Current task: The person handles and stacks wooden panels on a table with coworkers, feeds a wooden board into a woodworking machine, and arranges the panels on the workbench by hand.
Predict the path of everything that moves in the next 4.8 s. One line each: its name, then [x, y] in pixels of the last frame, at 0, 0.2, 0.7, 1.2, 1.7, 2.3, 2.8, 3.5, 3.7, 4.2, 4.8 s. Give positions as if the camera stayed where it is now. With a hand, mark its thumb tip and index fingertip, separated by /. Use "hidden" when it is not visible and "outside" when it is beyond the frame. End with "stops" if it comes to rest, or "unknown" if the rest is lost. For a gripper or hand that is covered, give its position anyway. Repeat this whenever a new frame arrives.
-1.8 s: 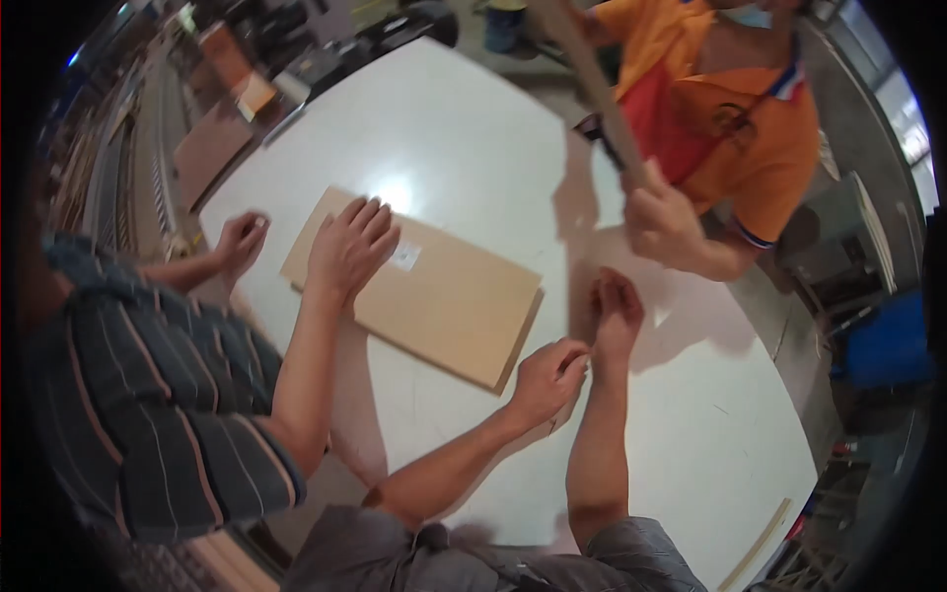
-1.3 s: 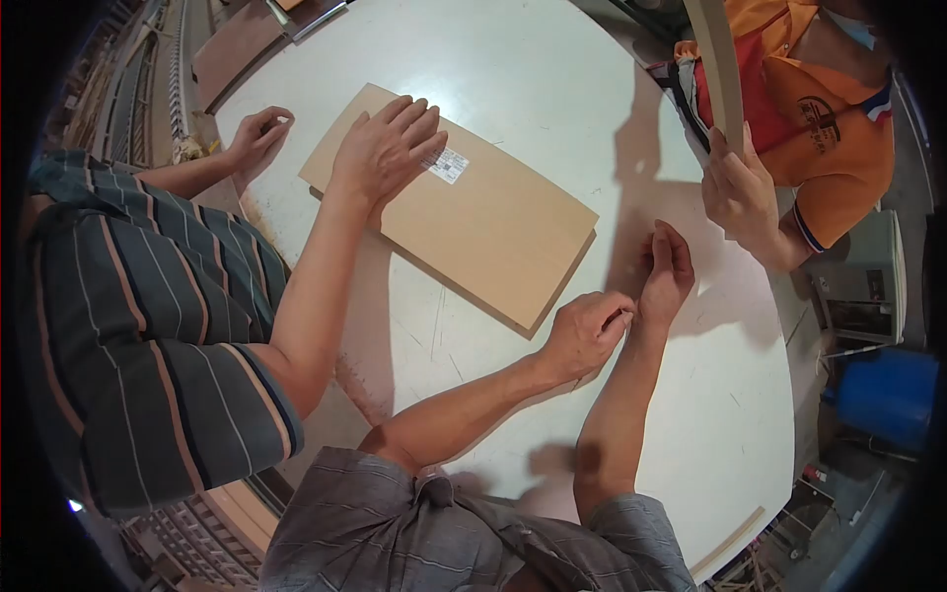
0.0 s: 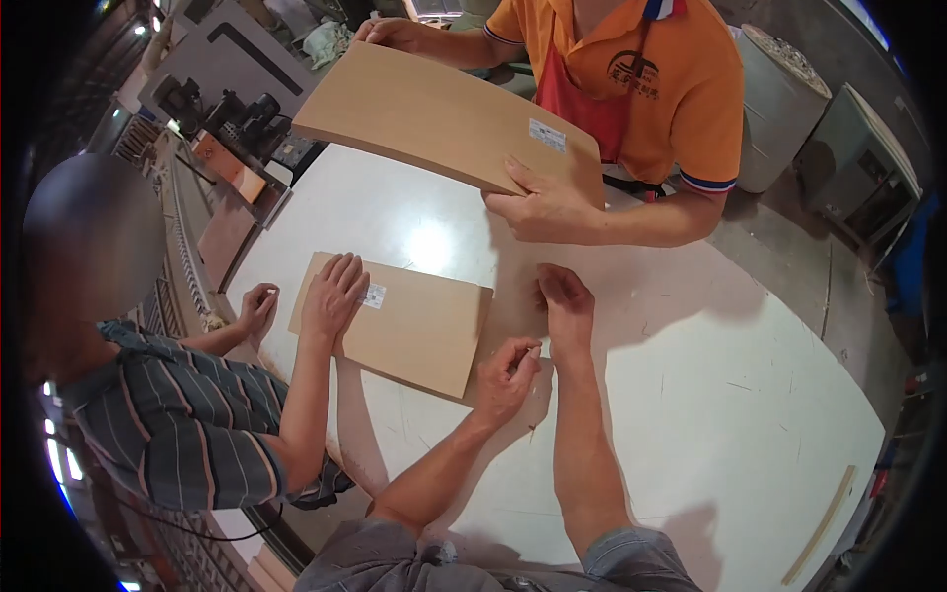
left hand: [534, 350]/[534, 344] [538, 352]/[538, 346] [554, 349]/[550, 338] [553, 349]/[550, 338] [551, 337]/[548, 328] [523, 313]/[524, 300] [548, 322]/[551, 308] [547, 311]/[552, 305] [545, 311]/[551, 306] [543, 314]/[550, 307] [549, 324]/[555, 311]
right hand: [543, 274]/[538, 271] [542, 275]/[538, 270] [551, 274]/[546, 266] [542, 279]/[538, 268] [483, 298]/[482, 266] [419, 309]/[424, 270] [544, 279]/[539, 274] [541, 274]/[536, 273] [539, 276]/[533, 275] [541, 277]/[536, 276] [548, 273]/[542, 273]

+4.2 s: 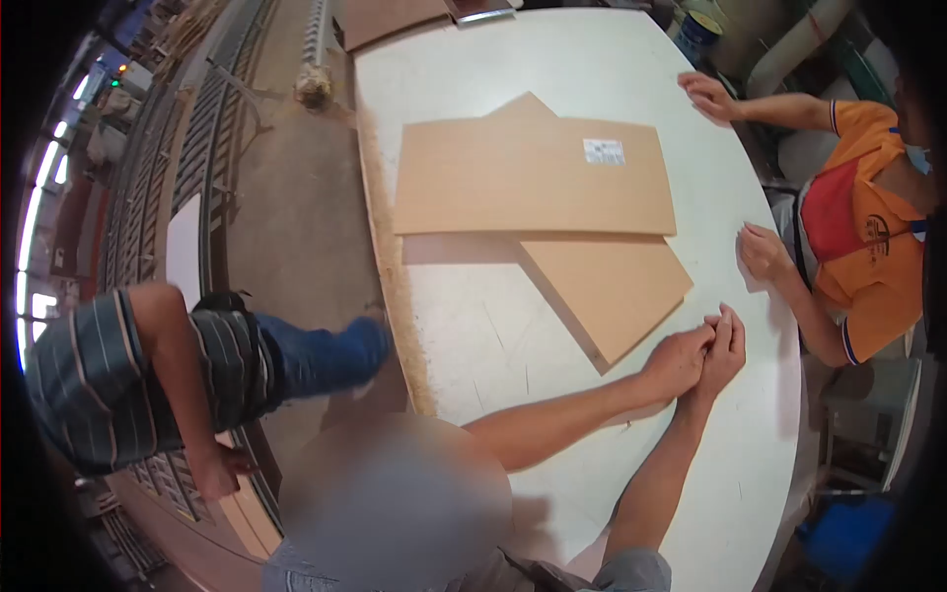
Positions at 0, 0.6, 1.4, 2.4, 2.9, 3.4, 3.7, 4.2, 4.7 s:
tan wooden panel with white label: [533, 176] [533, 176] [533, 176] [537, 222] [539, 209] [541, 271] [543, 285] [538, 273] [561, 249]
pair of stacked tan wooden panels: [589, 274] [589, 274] [589, 274] [589, 274] [589, 274] [589, 274] [589, 274] [589, 274] [564, 190]
left hand: [705, 348]/[711, 345] [704, 361]/[713, 353] [560, 204]/[561, 176] [530, 101]/[522, 103] [543, 104]/[528, 104] [571, 176]/[557, 167] [504, 139]/[504, 107] [448, 193]/[448, 139] [494, 117]/[514, 100]
right hand: [727, 317]/[719, 309] [735, 320]/[726, 311] [729, 319]/[726, 314] [727, 305]/[723, 309] [723, 288]/[718, 288] [655, 267]/[675, 264] [651, 345]/[662, 346] [628, 353]/[642, 354] [616, 329]/[632, 327]

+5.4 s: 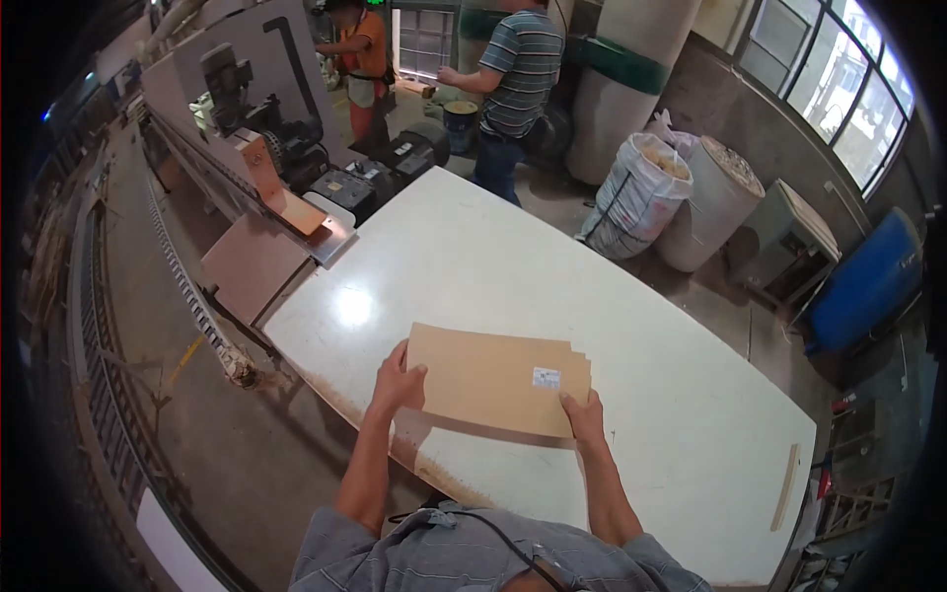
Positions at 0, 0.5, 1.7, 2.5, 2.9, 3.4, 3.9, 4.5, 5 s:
tan wooden panel with white label: [496, 385] [497, 408] [561, 451] [597, 489] [607, 493] [607, 496] [610, 497] [628, 492] [624, 498]
pair of stacked tan wooden panels: [496, 373] [496, 396] [564, 440] [597, 480] [608, 484] [609, 485] [616, 485] [597, 499] [602, 498]
left hand: [423, 368]/[413, 340] [430, 397]/[415, 367] [515, 417]/[504, 382] [545, 460]/[533, 425] [570, 456]/[568, 421] [583, 448]/[582, 421] [577, 446]/[576, 414] [612, 447]/[602, 424] [581, 444]/[571, 422]
right hand: [563, 395]/[571, 386] [570, 417]/[575, 414] [624, 481]/[623, 477] [645, 507]/[647, 496] [649, 521]/[649, 513] [640, 538]/[641, 533] [634, 548]/[637, 543] [654, 541]/[657, 535] [663, 539]/[654, 532]

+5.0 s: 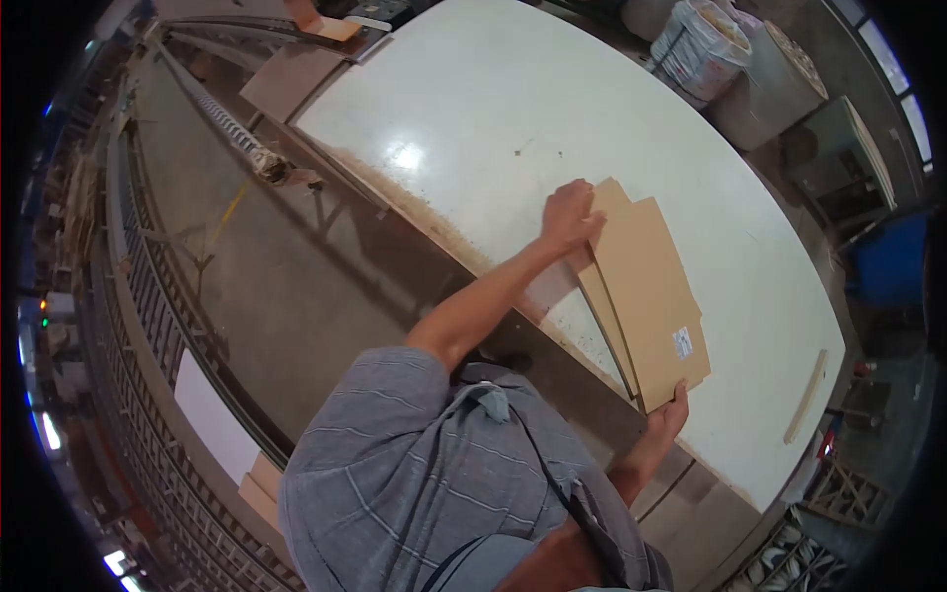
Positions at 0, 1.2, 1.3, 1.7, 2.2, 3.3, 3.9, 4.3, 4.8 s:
tan wooden panel with white label: [648, 300] [643, 274] [648, 278] [689, 334] [723, 370] [656, 333] [589, 260] [611, 259] [630, 215]
pair of stacked tan wooden panels: [624, 300] [710, 354] [710, 354] [710, 354] [710, 354] [710, 354] [710, 354] [710, 354] hidden
left hand: [604, 215]/[595, 190] [603, 210]/[601, 195] [606, 215]/[606, 199] [669, 272]/[674, 253] [703, 307]/[705, 274] [647, 325]/[646, 322] [562, 258]/[565, 258] [499, 200]/[508, 205] [373, 115]/[378, 113]
right hand: [683, 382]/[675, 372] [681, 358]/[683, 349] [681, 360]/[684, 351] [695, 412]/[699, 406] [716, 455]/[722, 464] [704, 341]/[701, 343] [641, 255]/[628, 268] [653, 258]/[644, 267] [505, 110]/[509, 105]

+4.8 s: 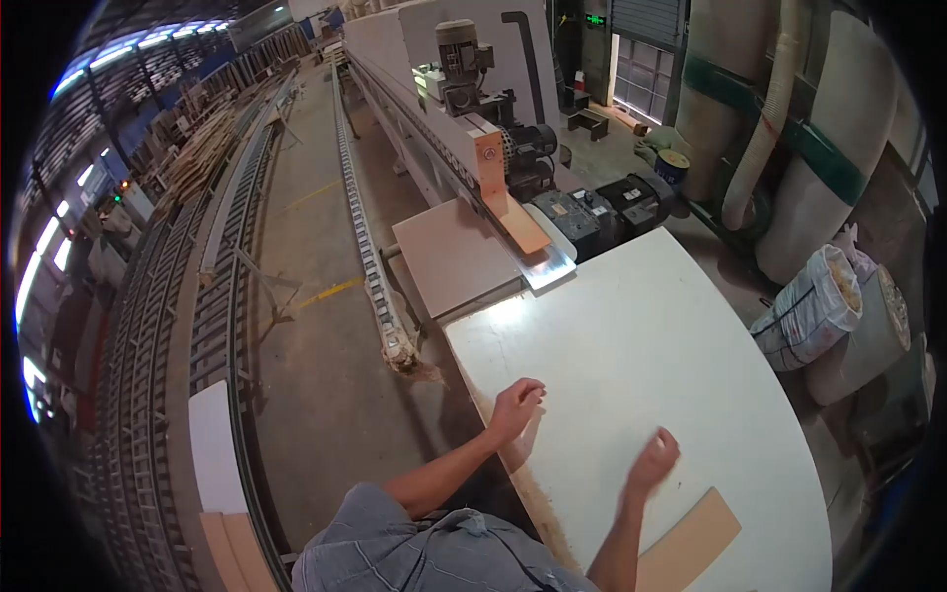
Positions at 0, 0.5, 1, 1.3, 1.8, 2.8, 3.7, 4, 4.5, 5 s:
left hand: [537, 392]/[542, 389] [461, 267]/[464, 265] [506, 273]/[509, 270] [514, 285]/[517, 279] [518, 280]/[519, 280] [515, 284]/[514, 284] stops
right hand: [658, 441]/[663, 434] [589, 328]/[606, 320] [592, 318]/[610, 312] stops

